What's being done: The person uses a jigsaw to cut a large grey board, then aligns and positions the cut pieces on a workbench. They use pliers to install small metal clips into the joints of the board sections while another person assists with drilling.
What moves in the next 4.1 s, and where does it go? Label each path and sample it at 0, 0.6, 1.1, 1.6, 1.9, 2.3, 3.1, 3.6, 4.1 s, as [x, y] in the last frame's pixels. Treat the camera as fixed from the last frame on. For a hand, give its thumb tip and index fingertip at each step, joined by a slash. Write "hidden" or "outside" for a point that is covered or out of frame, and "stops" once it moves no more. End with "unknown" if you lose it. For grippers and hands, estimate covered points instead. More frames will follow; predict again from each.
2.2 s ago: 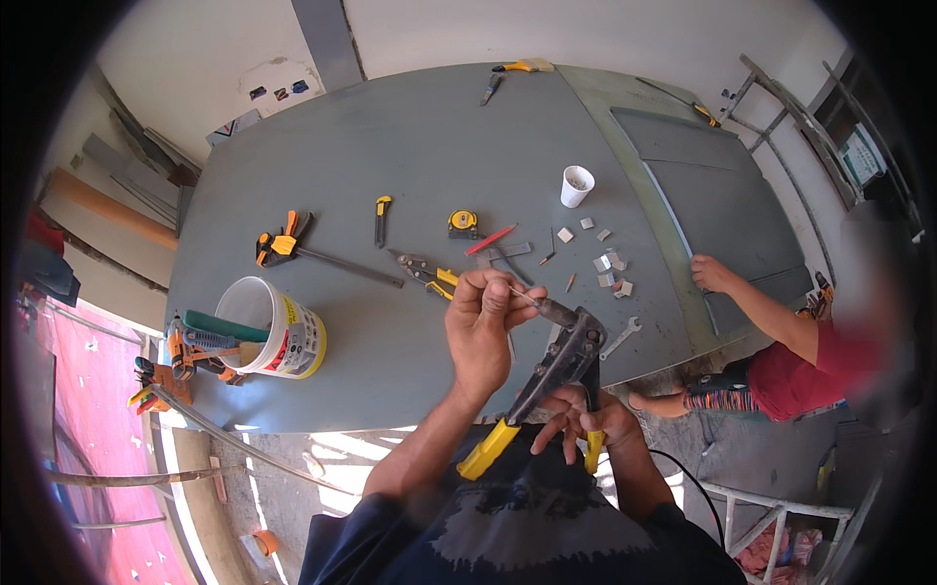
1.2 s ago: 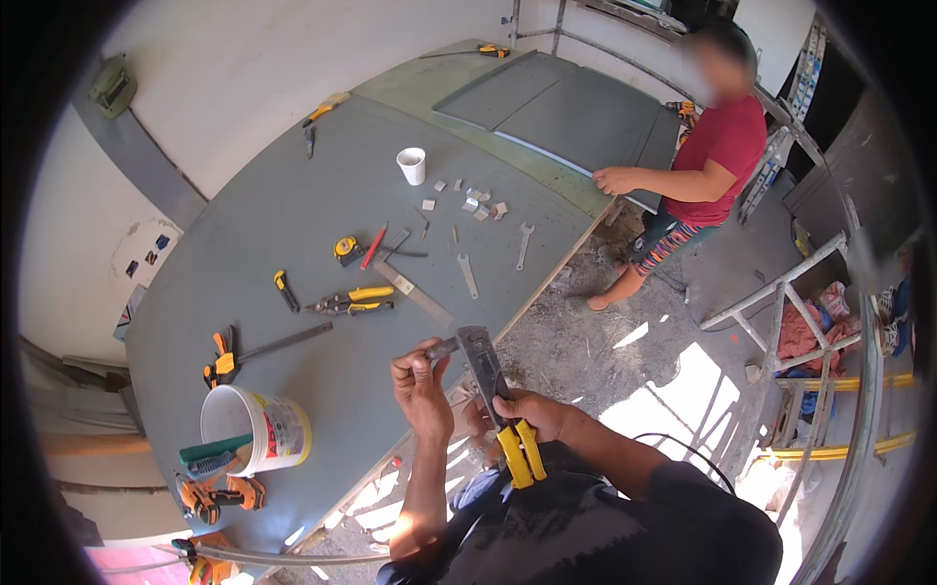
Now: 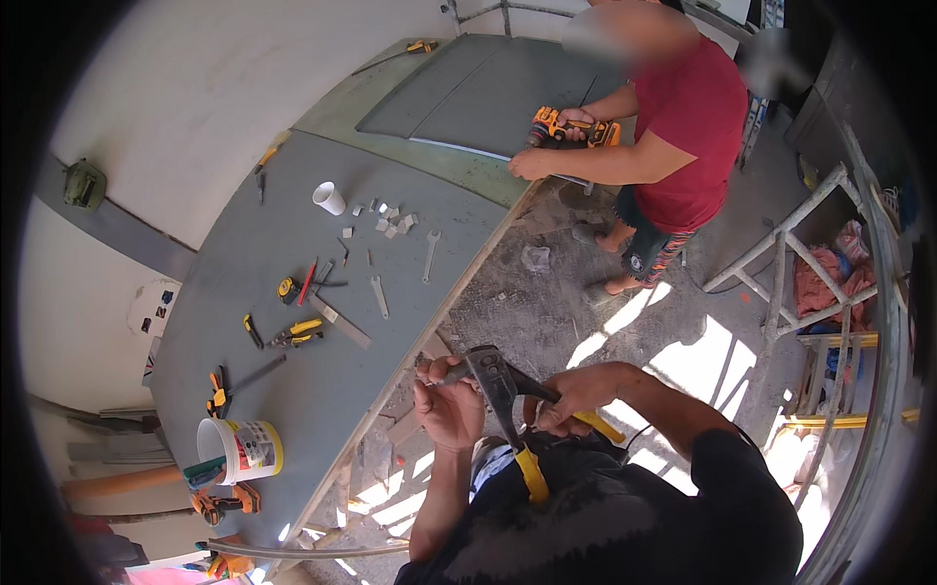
hand rivet gun with yellow handles: [512, 404] [502, 387] [520, 318] [512, 285] [510, 300] [491, 293] [430, 271] [458, 247] [558, 202]
small silver blind rivet: [399, 393] [423, 381] [453, 282] [472, 226] hidden hidden hidden [430, 210] [510, 179]
left hand: [414, 384]/[420, 372] [412, 382]/[410, 370] [438, 278]/[455, 257] [466, 214]/[495, 203] [487, 220]/[505, 234] [460, 213]/[473, 231] [408, 222]/[414, 232] [431, 198]/[440, 210] [502, 169]/[522, 179]
right hand: [539, 425]/[541, 423] [509, 399]/[518, 408] [583, 344]/[558, 339] [551, 326]/[549, 327] [535, 326]/[530, 331] [527, 329]/[531, 336] [427, 290]/[429, 301] [458, 267]/[447, 280] [574, 207]/[548, 232]

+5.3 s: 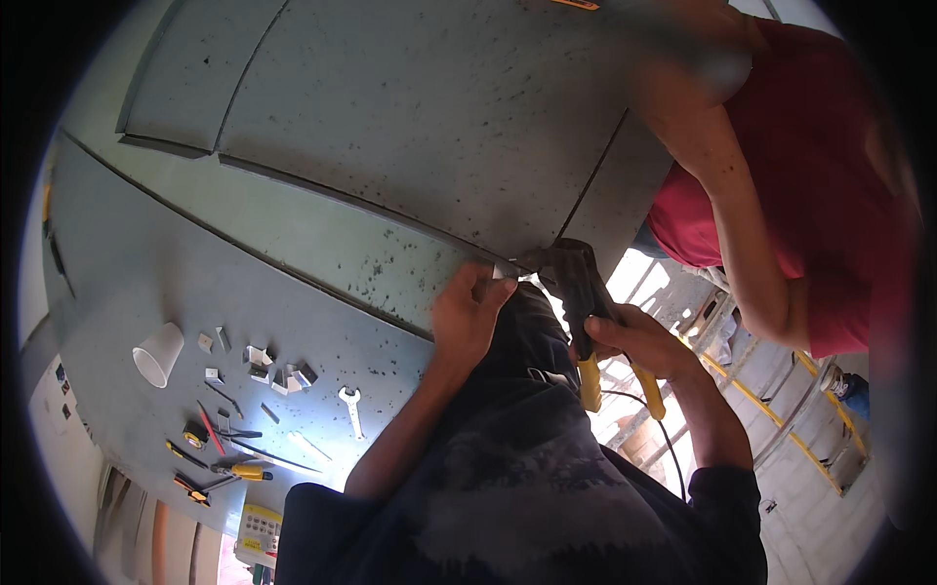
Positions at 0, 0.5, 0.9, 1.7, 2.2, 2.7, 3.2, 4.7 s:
hand rivet gun with yellow handles: [589, 310] [586, 296] [578, 292] [584, 273] [578, 274] [572, 257] [582, 245] [575, 245]
small metal angle clip: [504, 272] [499, 265] [494, 257] [494, 259] [495, 260] [485, 268] stops
left hand: [507, 288]/[486, 284] [500, 274]/[497, 277] [493, 266]/[490, 272] [497, 272]/[490, 276] [501, 279]/[493, 274] [558, 333]/[547, 321] [630, 287]/[659, 262] [628, 291]/[595, 260]
right hand: [591, 320]/[575, 332] [590, 308]/[577, 329] [579, 294]/[570, 321] [579, 266]/[579, 303] [575, 291]/[576, 303] [576, 271]/[575, 285] [576, 265]/[577, 269] [589, 272]/[570, 272]

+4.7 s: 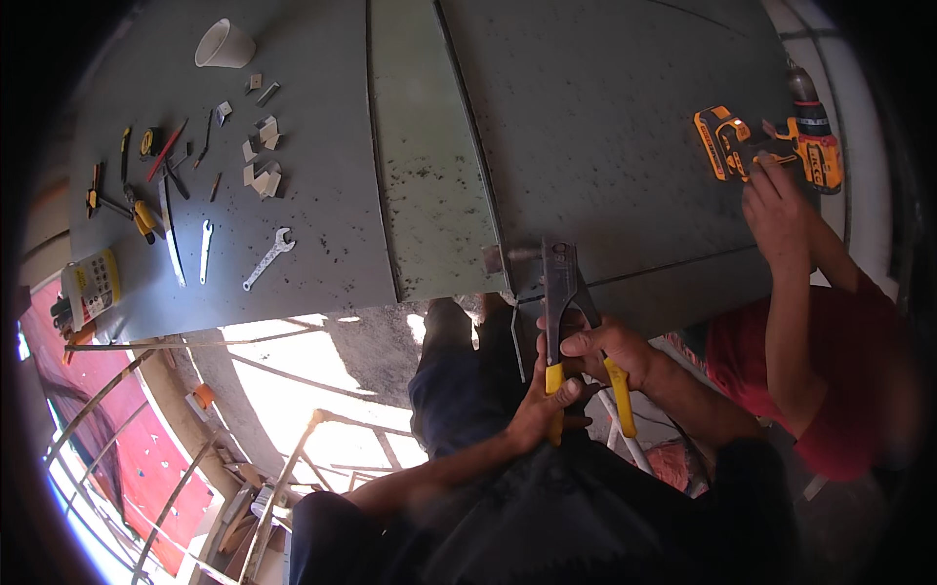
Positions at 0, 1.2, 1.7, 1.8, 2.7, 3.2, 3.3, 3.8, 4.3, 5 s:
hand rivet gun with yellow handles: [565, 314] [574, 309] [569, 320] [569, 315] [586, 333] [471, 395] [433, 393] [270, 421] [208, 429] [172, 341]
left hand: [575, 382]/[558, 349] [566, 388]/[557, 384] [568, 366]/[552, 348] [551, 354]/[562, 352] [591, 404]/[582, 374] [447, 389]/[473, 370] [410, 377]/[441, 364] [262, 418]/[281, 406] [201, 428]/[211, 403] [142, 223]/[148, 213]
right hand: [563, 336]/[544, 328] [641, 319]/[630, 322] [592, 353]/[550, 347] [595, 358]/[552, 348] [574, 354]/[575, 360] [462, 436]/[471, 428] [421, 432]/[436, 433] [276, 432]/[289, 427] [219, 465]/[219, 438] [173, 379]/[188, 364]

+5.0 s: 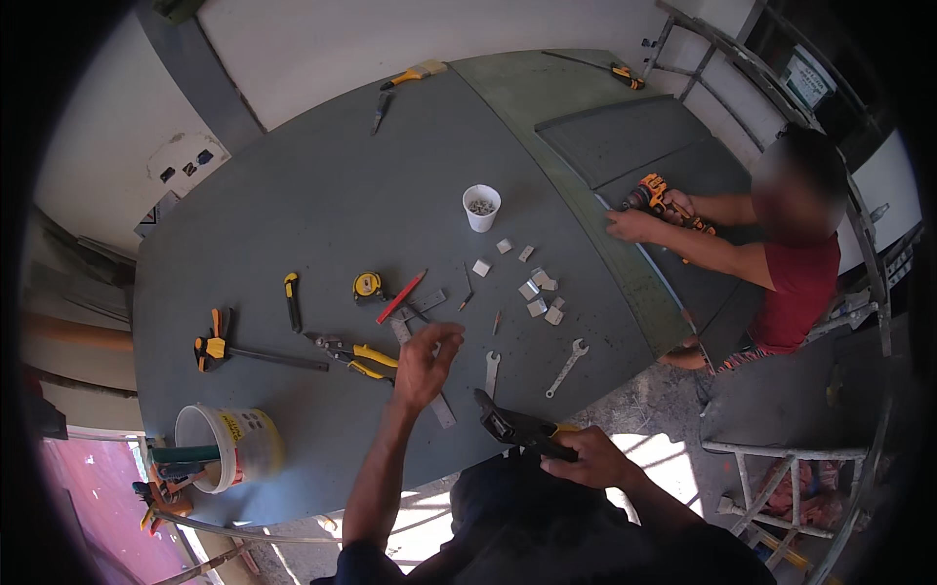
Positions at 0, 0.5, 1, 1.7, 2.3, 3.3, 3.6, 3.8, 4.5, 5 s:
hand rivet gun with yellow handles: [530, 436] [561, 483] [566, 475] [571, 458] [657, 401] [677, 408] [664, 434] [664, 439] [715, 404] [759, 364]
small silver blind rivet: hidden hidden hidden hidden hidden [646, 385] [627, 420] [623, 424] [686, 370] [696, 340]
left hand: [456, 338]/[459, 330] [485, 206]/[484, 204] [500, 208]/[501, 206] [457, 185]/[450, 182] [467, 201]/[461, 197] [647, 388]/[641, 378] [624, 423]/[620, 415] [625, 427]/[622, 419] [681, 368]/[681, 355] [737, 319]/[734, 323]
right hand: [544, 467]/[549, 453] [550, 512]/[555, 510] [553, 502]/[554, 498] [558, 481]/[563, 485] [666, 430]/[661, 420] [699, 406]/[678, 403] [691, 429]/[662, 428] [692, 435]/[665, 434] [737, 392]/[722, 406] [785, 352]/[768, 391]

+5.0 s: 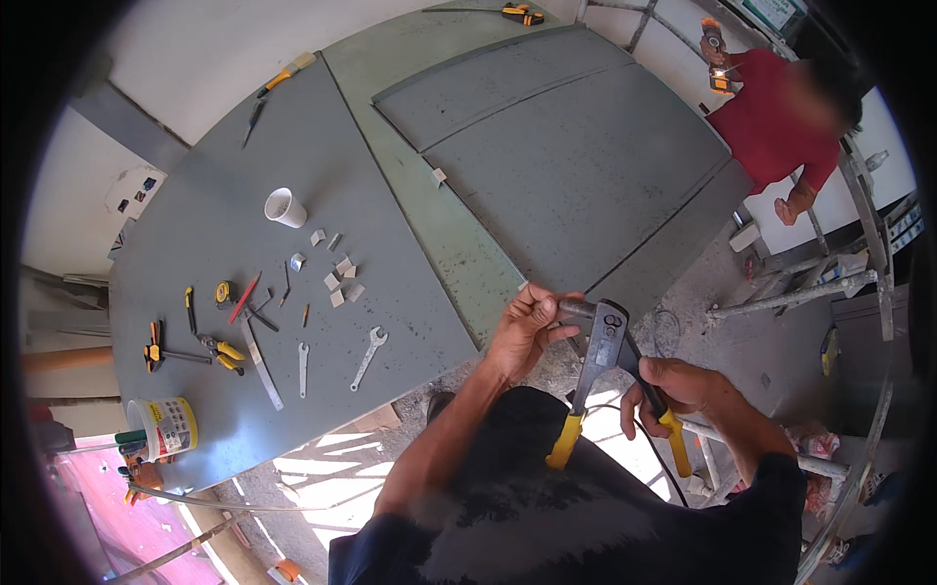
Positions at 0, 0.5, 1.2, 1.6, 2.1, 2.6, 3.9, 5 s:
hand rivet gun with yellow handles: [600, 369] [566, 348] [565, 274] [527, 262] [529, 206] [493, 199] [490, 191] [486, 188]
small silver blind rivet: [464, 334] [514, 297] [525, 210] [485, 214] [478, 175] [454, 173] [452, 171] [445, 179]
left hand: [554, 300]/[557, 305] [510, 297]/[507, 301] [525, 198]/[549, 203] [481, 211]/[498, 207] [444, 182]/[447, 188] [435, 203]/[427, 192] [436, 185]/[428, 191] [438, 189]/[429, 196]
right hand: [651, 355]/[628, 407] [565, 342]/[558, 368] [596, 318]/[593, 344] [529, 271]/[537, 315] [543, 187]/[513, 224] [507, 178]/[484, 212] [507, 174]/[484, 203] [496, 165]/[483, 207]

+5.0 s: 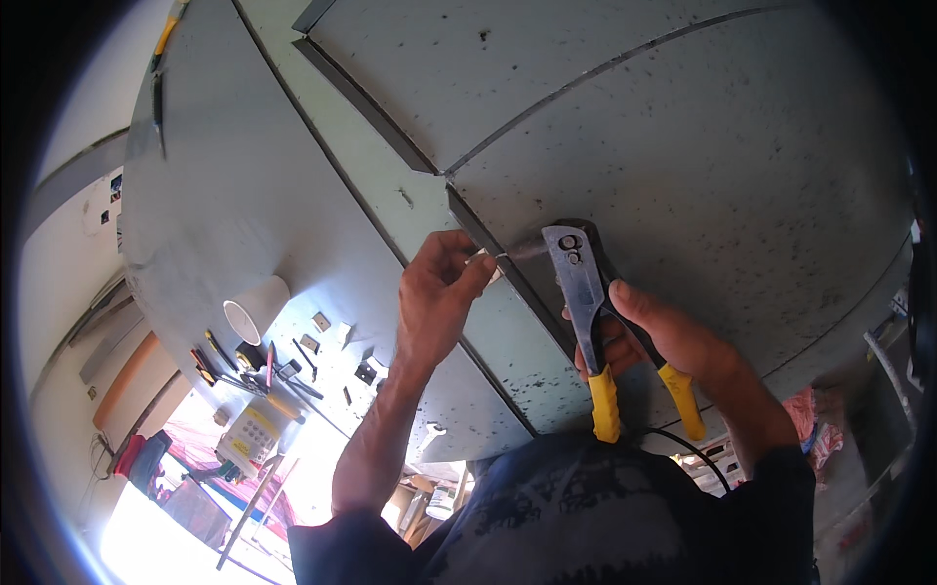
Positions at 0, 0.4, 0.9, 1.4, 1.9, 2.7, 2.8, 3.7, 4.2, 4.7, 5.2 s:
hand rivet gun with yellow handles: [589, 310] [595, 309] [588, 293] [586, 310] [611, 306] [597, 315] [599, 315] [599, 318] [590, 315] [596, 318] [600, 401]
left hand: [490, 260]/[472, 250] [487, 257]/[479, 254] [486, 252]/[479, 255] [448, 309]/[449, 291] [652, 416]/[698, 412] [624, 434]/[622, 415] [633, 428]/[630, 407] [626, 402]/[635, 351] [621, 400]/[636, 413] [610, 387]/[632, 370] [563, 442]/[592, 415]
right hand: [620, 277]/[577, 322] [627, 257]/[575, 326] [600, 261]/[588, 310] [596, 293]/[574, 334] [581, 318]/[589, 333] [609, 326]/[637, 324] [605, 324]/[632, 326] [549, 344]/[576, 326] [595, 324]/[642, 328] [559, 315]/[582, 304] [561, 421]/[577, 361]

